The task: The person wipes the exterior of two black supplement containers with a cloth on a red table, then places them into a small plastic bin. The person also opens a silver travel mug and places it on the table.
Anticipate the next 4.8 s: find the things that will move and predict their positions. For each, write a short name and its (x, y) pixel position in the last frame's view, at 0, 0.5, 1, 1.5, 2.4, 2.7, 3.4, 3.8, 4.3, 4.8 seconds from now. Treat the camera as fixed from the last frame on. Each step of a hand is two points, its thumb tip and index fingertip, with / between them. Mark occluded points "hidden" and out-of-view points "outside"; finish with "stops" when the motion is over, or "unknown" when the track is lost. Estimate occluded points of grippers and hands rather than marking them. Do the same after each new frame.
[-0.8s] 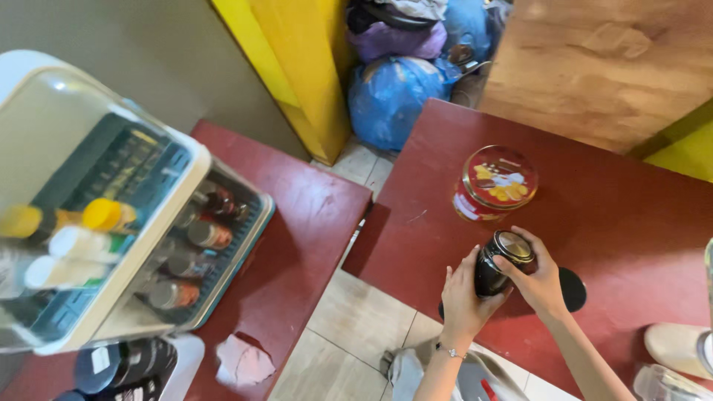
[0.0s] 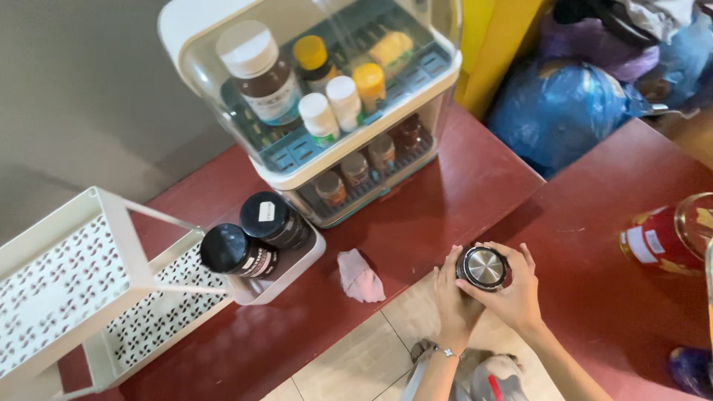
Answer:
black steel travel mug body: (477, 273) (393, 273) (328, 291) (319, 291) (328, 283) (332, 281) (333, 280) (332, 281) (332, 285) (327, 284)
silver and black mug lid: (485, 267) (400, 266) (330, 284) (321, 282) (316, 282) (319, 282) (330, 275) (336, 273) (325, 283) (329, 277)
left hand: (496, 282)/(456, 249) (411, 277)/(369, 252) (351, 286)/(308, 277) (333, 283)/(309, 272) (347, 285)/(315, 265) (353, 287)/(320, 262) (356, 291)/(315, 257) (356, 291)/(318, 257) (352, 286)/(311, 262) (352, 288)/(307, 260)
right hand: (461, 283)/(487, 246) (381, 290)/(394, 244) (318, 316)/(319, 268) (305, 310)/(298, 273) (323, 307)/(295, 284) (323, 306)/(295, 279) (323, 300)/(325, 255) (336, 301)/(327, 256) (318, 308)/(333, 262) (330, 303)/(331, 259)

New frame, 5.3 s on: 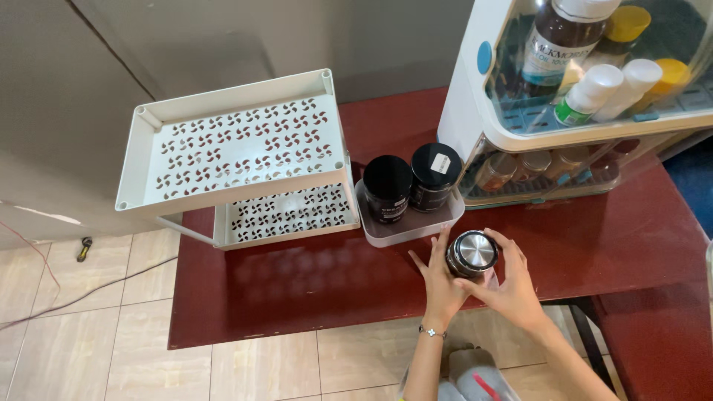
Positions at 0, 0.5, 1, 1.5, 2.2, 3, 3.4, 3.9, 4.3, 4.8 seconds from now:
black steel travel mug body: (463, 258) (463, 263) (455, 259) (457, 262) (458, 262) (476, 290) (481, 301) (469, 272) (456, 262) (456, 265)
silver and black mug lid: (476, 250) (477, 256) (467, 251) (469, 254) (484, 255) (520, 254) (519, 259) (521, 252) (477, 253) (468, 257)
left hand: (487, 273)/(446, 228) (482, 275)/(446, 228) (484, 277)/(445, 226) (484, 280)/(444, 225) (483, 282)/(443, 224) (492, 307)/(473, 266) (487, 315)/(477, 277) (486, 289)/(462, 251) (481, 279)/(450, 240) (481, 277)/(450, 238)
right hand: (461, 285)/(489, 233) (461, 284)/(478, 235) (452, 271)/(458, 233) (457, 279)/(452, 240) (497, 273)/(466, 234) (537, 236)/(493, 239) (539, 240)/(499, 244) (546, 237)/(504, 237) (468, 282)/(467, 232) (469, 288)/(440, 240)

